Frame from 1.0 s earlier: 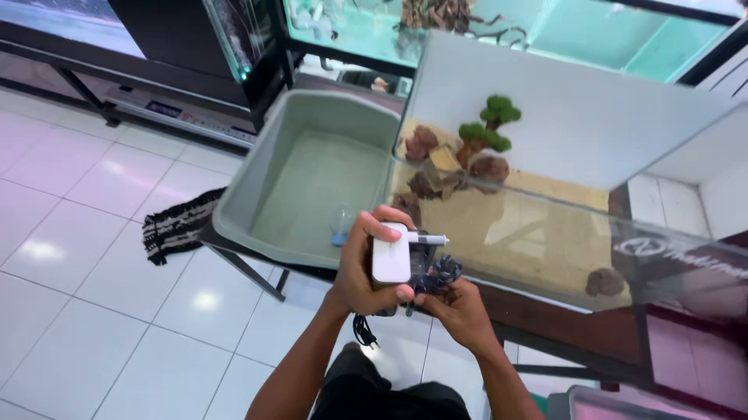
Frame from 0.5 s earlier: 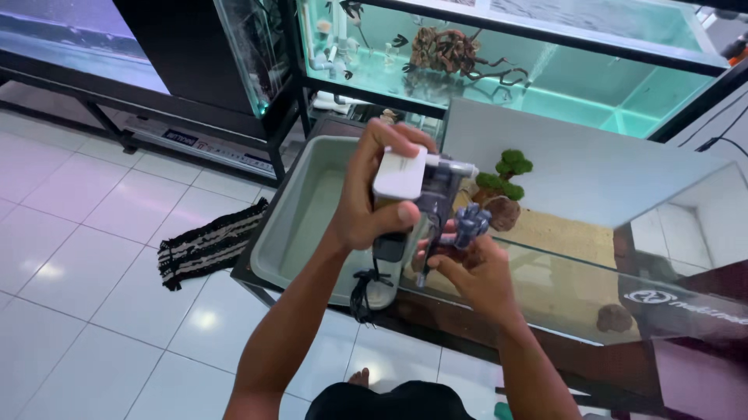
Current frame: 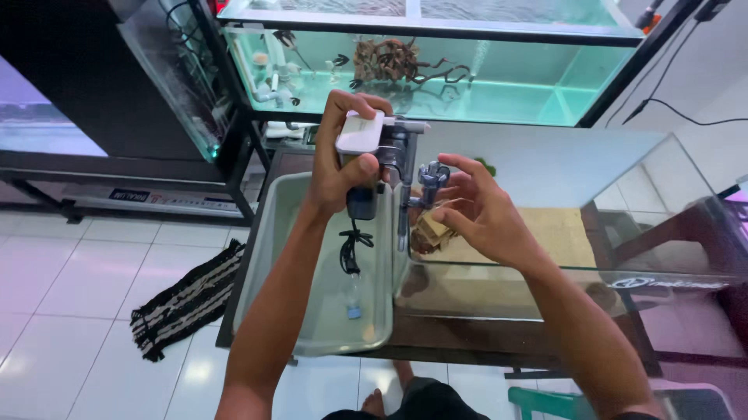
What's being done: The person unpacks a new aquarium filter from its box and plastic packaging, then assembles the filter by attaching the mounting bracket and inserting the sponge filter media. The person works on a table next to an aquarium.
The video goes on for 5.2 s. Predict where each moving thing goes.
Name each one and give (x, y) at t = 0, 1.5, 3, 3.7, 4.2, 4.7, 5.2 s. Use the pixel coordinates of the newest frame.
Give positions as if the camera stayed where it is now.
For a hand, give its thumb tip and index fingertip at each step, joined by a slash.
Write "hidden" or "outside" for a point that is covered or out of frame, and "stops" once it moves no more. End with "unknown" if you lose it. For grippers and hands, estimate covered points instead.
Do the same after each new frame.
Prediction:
white and gray hang-on aquarium filter: (378, 157) (400, 156) (398, 175) stops
left hand: (372, 162)/(368, 114) (405, 167)/(392, 132) (404, 186)/(397, 145) (401, 195)/(379, 132) (402, 196)/(386, 138) stops
right hand: (434, 218)/(447, 153) (430, 194)/(425, 145) (427, 197)/(422, 167) stops

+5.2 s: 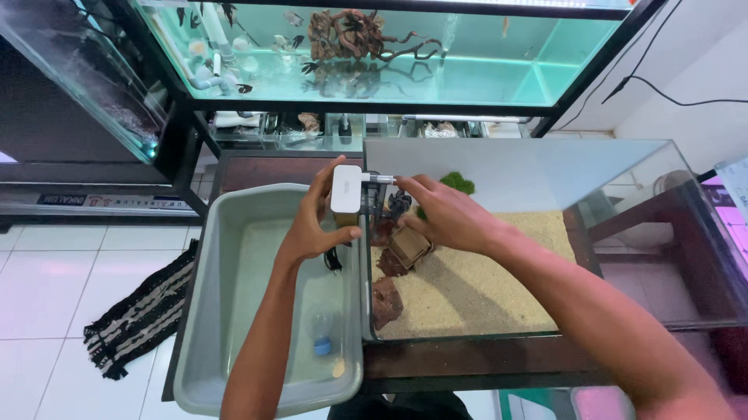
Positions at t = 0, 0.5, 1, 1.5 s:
right hand: (405, 223)/(396, 184) (403, 223)/(395, 184) (405, 223)/(396, 183) (428, 212)/(396, 167)

